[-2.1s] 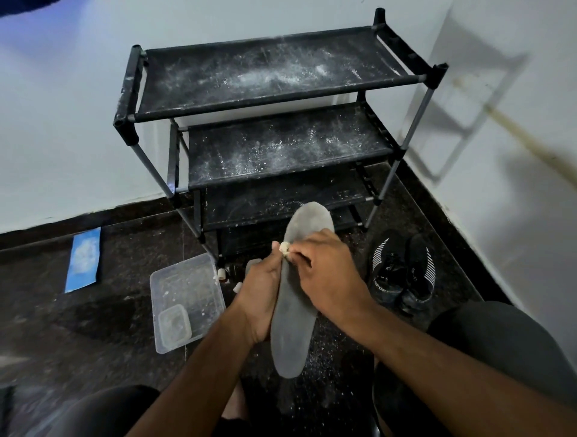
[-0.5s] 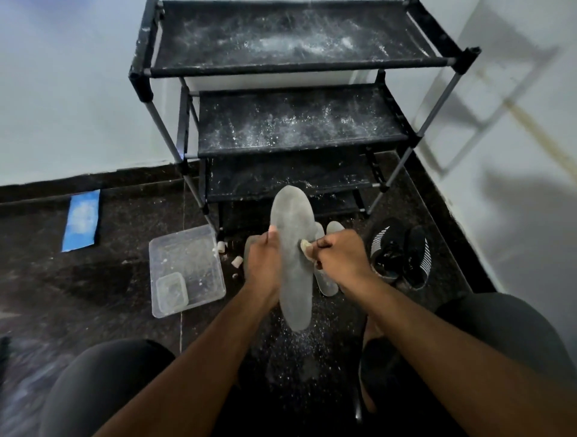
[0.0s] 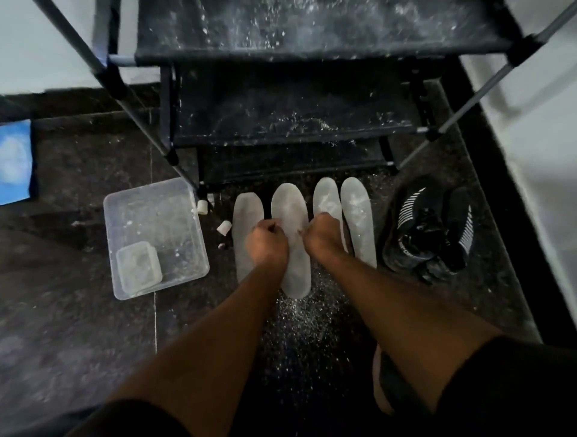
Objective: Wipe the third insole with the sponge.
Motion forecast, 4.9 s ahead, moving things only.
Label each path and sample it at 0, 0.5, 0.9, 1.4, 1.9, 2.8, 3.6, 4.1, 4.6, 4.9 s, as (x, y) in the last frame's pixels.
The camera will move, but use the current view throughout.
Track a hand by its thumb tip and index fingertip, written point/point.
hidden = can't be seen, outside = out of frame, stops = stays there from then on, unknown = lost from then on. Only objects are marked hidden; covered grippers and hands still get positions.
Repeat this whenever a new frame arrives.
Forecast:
grey insole: (292, 241) (287, 250) (284, 253) stops
grey insole with white powder: (329, 218) (329, 218) (329, 218) (330, 229) (335, 214) (314, 212) (321, 244) (319, 229) (314, 233) (310, 228)
small cream sponge piece: (301, 233) (297, 237) (344, 223) (338, 221) (349, 202) (384, 258) (355, 422) (340, 403) (338, 405) (325, 407)
left hand: (276, 225)/(283, 225) (283, 234)/(289, 227) (323, 225)/(331, 220) (328, 221)/(328, 221) (308, 194)/(320, 202) (246, 180)/(361, 200) (250, 265)/(369, 261) (254, 227)/(359, 236) (240, 230)/(403, 261) (239, 226)/(390, 251)
right hand: (301, 225)/(309, 229) (301, 234)/(306, 237) (350, 223)/(349, 224) (335, 218)/(342, 224) (345, 203)/(354, 201) (381, 246)/(387, 280) outside (376, 432)/(348, 401) (362, 432)/(358, 411) (353, 427)/(357, 410)

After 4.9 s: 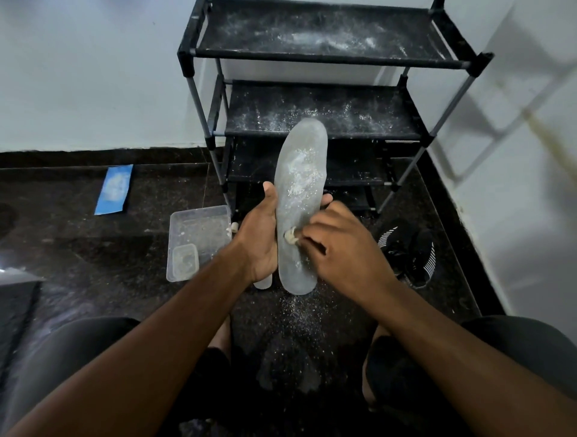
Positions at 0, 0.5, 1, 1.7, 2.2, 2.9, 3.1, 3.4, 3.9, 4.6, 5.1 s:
grey insole with white powder: (298, 206) (289, 200) (286, 201) (303, 214) (299, 208) (299, 209) (288, 205) (285, 202) (297, 212) (308, 225) (310, 232)
small cream sponge piece: (291, 235) (285, 255) (292, 247) (291, 230) (279, 242) (280, 245) (269, 271) (269, 278) (293, 239) (308, 218) (309, 210)
left hand: (270, 183)/(324, 202) (260, 178)/(309, 188) (257, 180)/(302, 188) (277, 190)/(319, 207) (273, 184)/(317, 203) (271, 187)/(318, 208) (260, 184)/(309, 199) (258, 181)/(308, 199) (271, 189)/(314, 206) (284, 196)/(320, 212) (290, 200)/(325, 217)
right hand: (299, 241)/(302, 241) (290, 259)/(291, 259) (298, 254)/(300, 251) (298, 233)/(301, 231) (283, 247)/(285, 247) (285, 248)/(289, 250) (274, 271)/(282, 273) (274, 277)/(284, 282) (296, 243)/(300, 243) (313, 223)/(314, 222) (314, 217)/(314, 214)

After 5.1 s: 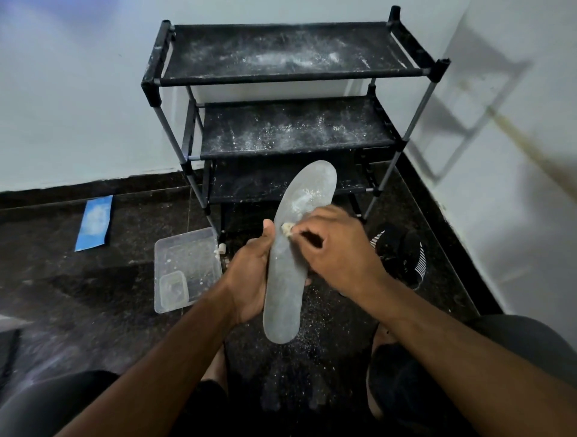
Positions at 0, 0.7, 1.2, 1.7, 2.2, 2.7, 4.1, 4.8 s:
grey insole with white powder: (291, 252) (284, 243) (280, 232) (292, 245) (285, 239) (287, 230) (263, 208) (276, 211)
small cream sponge piece: (288, 230) (263, 274) (286, 239) (274, 252) (270, 253) (267, 248) (254, 272) (266, 249)
left hand: (268, 221)/(306, 234) (262, 215)/(304, 234) (251, 212)/(298, 223) (270, 217)/(307, 232) (264, 215)/(305, 229) (263, 205)/(308, 225) (234, 189)/(295, 208) (247, 191)/(307, 214)
right hand: (293, 236)/(293, 233) (270, 279)/(270, 279) (292, 248)/(294, 245) (281, 255)/(280, 256) (284, 253)/(279, 255) (275, 251)/(274, 252) (266, 266)/(254, 264) (272, 250)/(267, 239)

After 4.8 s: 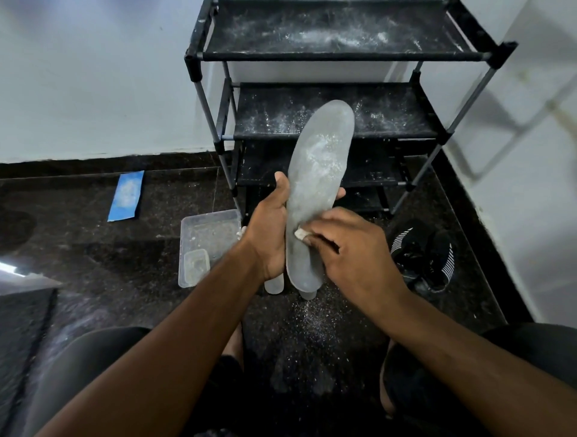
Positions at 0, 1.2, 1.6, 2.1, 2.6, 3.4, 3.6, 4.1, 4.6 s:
grey insole with white powder: (313, 196) (295, 196) (297, 198) (321, 217) (325, 234) (326, 244) (325, 246) (322, 242) (318, 238)
small cream sponge piece: (301, 233) (285, 275) (298, 249) (328, 209) (327, 210) (335, 209) (360, 184) (333, 215) (351, 211)
left hand: (285, 172)/(344, 201) (265, 175)/(323, 196) (268, 178)/(328, 199) (296, 188)/(336, 208) (312, 198)/(347, 221) (327, 201)/(357, 232) (326, 204)/(354, 239) (320, 202)/(354, 231) (316, 195)/(345, 219)
right hand: (307, 235)/(303, 222) (289, 274)/(289, 279) (304, 251)/(298, 244) (333, 214)/(331, 203) (333, 215)/(332, 208) (344, 209)/(343, 203) (368, 187)/(365, 179) (339, 217)/(336, 212) (351, 216)/(350, 211)

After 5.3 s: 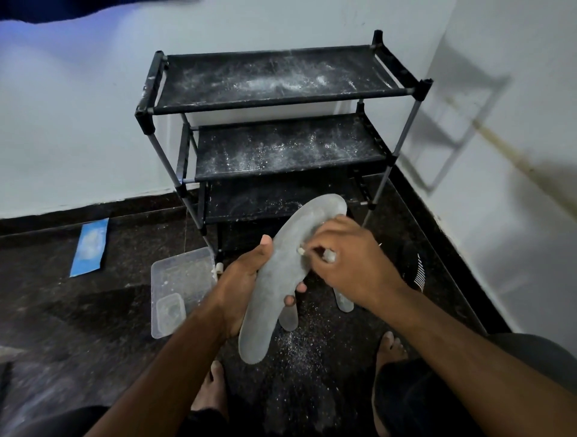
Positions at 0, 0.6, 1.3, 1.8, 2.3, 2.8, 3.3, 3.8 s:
grey insole with white powder: (280, 277) (287, 282) (291, 292) (289, 288) (289, 286) (283, 286) (285, 281) (286, 279)
small cream sponge piece: (301, 250) (327, 217) (312, 223) (313, 223) (308, 223) (281, 256) (281, 252) (278, 260)
left hand: (272, 232)/(305, 248) (283, 240)/(317, 267) (290, 250)/(317, 256) (284, 244)/(316, 254) (283, 242)/(316, 263) (281, 242)/(314, 269) (278, 244)/(311, 260) (274, 244)/(308, 257)
right hand: (306, 253)/(305, 249) (330, 220)/(329, 213) (317, 228)/(315, 222) (320, 226)/(319, 218) (317, 225)/(315, 216) (287, 259)/(283, 255) (289, 253)/(288, 250) (285, 261)/(281, 254)

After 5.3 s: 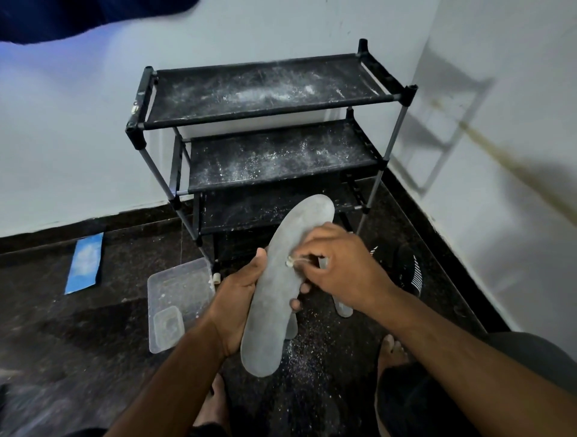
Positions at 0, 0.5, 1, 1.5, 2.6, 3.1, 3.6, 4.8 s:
grey insole with white powder: (279, 284) (279, 285) (288, 293) (294, 298) (286, 295) (285, 292) (278, 287) (278, 283)
small cream sponge piece: (290, 261) (315, 234) (316, 226) (324, 222) (311, 235) (329, 231) (290, 272) (288, 265)
left hand: (269, 245)/(307, 262) (270, 250)/(303, 251) (284, 256)/(318, 259) (288, 262)/(318, 252) (283, 257)/(310, 249) (277, 254)/(305, 243) (273, 248)/(295, 245) (269, 256)/(289, 253)
right hand: (295, 262)/(292, 257) (317, 234)/(314, 230) (322, 225)/(320, 219) (328, 222)/(326, 216) (314, 237)/(318, 232) (330, 232)/(330, 232) (293, 275)/(294, 274) (290, 266)/(290, 266)

